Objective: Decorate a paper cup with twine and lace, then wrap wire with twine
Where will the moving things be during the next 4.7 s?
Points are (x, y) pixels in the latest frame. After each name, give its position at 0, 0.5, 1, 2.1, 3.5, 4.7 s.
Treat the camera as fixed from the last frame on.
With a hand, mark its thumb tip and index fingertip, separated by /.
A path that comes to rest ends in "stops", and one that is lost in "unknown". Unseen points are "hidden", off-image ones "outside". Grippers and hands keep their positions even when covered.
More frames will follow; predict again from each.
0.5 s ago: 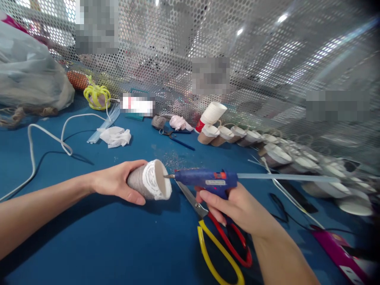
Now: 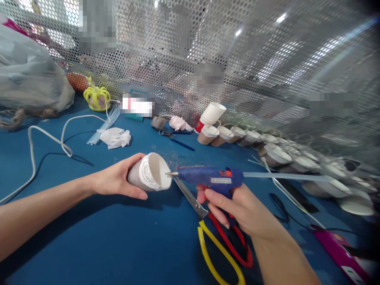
blue hot glue gun: (211, 177) (201, 167) (209, 171) (205, 185) (214, 171) (215, 169)
left hand: (146, 197)/(154, 163) (150, 197)/(153, 153) (150, 196)/(153, 156) (153, 188)/(152, 158) (150, 190)/(152, 158) (150, 192)/(151, 155)
right hand: (202, 189)/(198, 195) (199, 175)/(191, 183) (197, 179)/(191, 187) (193, 185)/(188, 190) (201, 180)/(195, 187) (207, 179)/(200, 182)

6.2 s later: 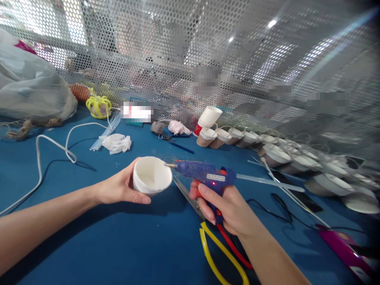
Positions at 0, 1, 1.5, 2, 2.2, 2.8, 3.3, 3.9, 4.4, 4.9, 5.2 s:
paper cup with twine and lace: (152, 176) (152, 176) (153, 183) (152, 174) (152, 175) (150, 175) (151, 170) (150, 171) (148, 170) (151, 182) (147, 185)
blue hot glue gun: (208, 173) (208, 180) (205, 179) (211, 169) (204, 169) (196, 173) (203, 176) (199, 178) (199, 182) (214, 175) (207, 180)
left hand: (152, 202)/(157, 169) (151, 198)/(153, 166) (151, 206)/(156, 174) (151, 201)/(157, 167) (152, 206)/(160, 179) (151, 205)/(161, 177) (153, 195)/(156, 165) (151, 187)/(150, 161) (150, 184)/(147, 157) (139, 188)/(159, 179) (136, 178)/(154, 189)
right hand: (196, 183)/(192, 190) (194, 190)/(205, 209) (194, 189)/(197, 199) (205, 179)/(199, 186) (203, 178)/(194, 188) (196, 181)/(189, 190) (192, 184)/(188, 191) (189, 188)/(195, 204) (189, 191)/(191, 203) (203, 187)/(197, 195) (195, 191)/(193, 196)

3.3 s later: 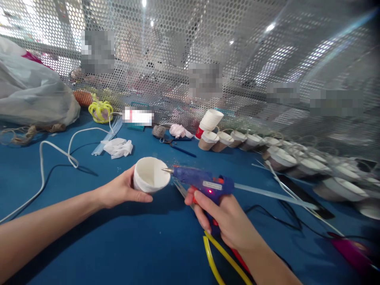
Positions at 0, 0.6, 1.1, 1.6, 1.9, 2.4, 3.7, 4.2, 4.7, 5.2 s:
paper cup with twine and lace: (151, 175) (151, 176) (149, 175) (152, 188) (148, 191) (147, 197) (150, 179) (153, 184) (152, 183) (151, 177)
blue hot glue gun: (205, 181) (201, 183) (201, 188) (215, 181) (209, 185) (208, 186) (214, 182) (202, 177) (201, 179) (199, 177)
left hand: (154, 201)/(157, 170) (152, 193)/(150, 166) (151, 190)/(148, 162) (139, 194)/(160, 184) (136, 184)/(155, 195) (140, 188)/(158, 199) (138, 195)/(155, 167) (139, 208)/(162, 179) (138, 206)/(160, 176) (141, 198)/(159, 169)
right hand: (193, 190)/(189, 198) (191, 193)/(197, 211) (191, 198)/(193, 209) (204, 193)/(199, 201) (197, 198)/(195, 202) (197, 199)/(198, 206) (207, 196)/(203, 205) (205, 187)/(197, 194) (201, 189)/(195, 200) (201, 187)/(193, 194)

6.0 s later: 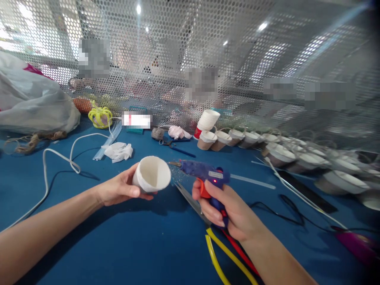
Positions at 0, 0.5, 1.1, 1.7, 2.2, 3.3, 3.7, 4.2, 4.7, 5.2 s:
paper cup with twine and lace: (151, 176) (150, 175) (150, 167) (149, 170) (149, 171) (150, 162) (154, 167) stops
blue hot glue gun: (206, 173) (196, 180) (208, 176) (201, 183) (196, 179) (204, 166) (206, 169) stops
pale pink ribbon bundle: (178, 132) (178, 132) (178, 132) (178, 132) (178, 132) (178, 132) (178, 132) (174, 131) (181, 137) (187, 143)
left hand: (140, 192)/(154, 169) (137, 160)/(152, 162) (143, 181)/(151, 162) (152, 190)/(148, 161) (154, 187)/(147, 162) (151, 176)/(147, 156) (157, 184)/(150, 162) (151, 177)/(148, 156) (149, 180)/(147, 155) (148, 180)/(148, 157)
right hand: (202, 179)/(197, 189) (192, 188)/(188, 197) (197, 185)/(193, 194) (191, 192)/(186, 198) (185, 189)/(184, 201) (206, 167)/(210, 178) (157, 178)/(164, 149) (168, 125)/(169, 121) unknown

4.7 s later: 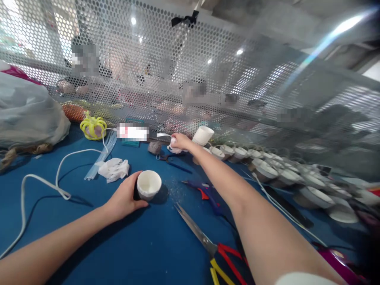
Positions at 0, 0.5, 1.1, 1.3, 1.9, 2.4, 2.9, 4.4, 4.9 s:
paper cup with twine and lace: (148, 186) (149, 186) (150, 186) (150, 186) (149, 183) (153, 196) stops
pale pink ribbon bundle: (178, 153) (184, 159) stops
thin metal wire: hidden hidden hidden hidden (180, 119) (170, 207) (175, 218) (165, 272) (169, 280)
left hand: (146, 202)/(144, 173) (146, 202)/(145, 175) (146, 203)/(145, 175) (146, 202)/(145, 176) (147, 198)/(146, 176) (150, 210)/(152, 180) (115, 239)/(134, 238) (171, 245)/(163, 246) (170, 231)/(164, 233)

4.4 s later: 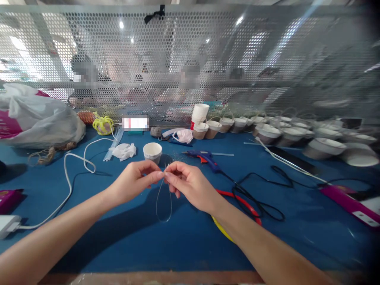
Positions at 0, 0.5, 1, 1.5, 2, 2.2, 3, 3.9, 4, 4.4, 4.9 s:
thin metal wire: (164, 190) (167, 195) (167, 196) (168, 201) (166, 204) (167, 204) (165, 200) (164, 202) (164, 202) (157, 198) (159, 199)
left hand: (166, 175)/(163, 180) (165, 168)/(162, 172) (163, 167)/(160, 169) stops
right hand: (163, 173)/(164, 178) (161, 176)/(161, 180) (157, 180)/(163, 183) (160, 181)/(157, 184) (158, 182)/(156, 186) (158, 181)/(157, 186) (159, 180)/(156, 184) (159, 180)/(154, 182) (159, 179)/(155, 182) (158, 180)/(157, 184) (158, 179)/(158, 185)

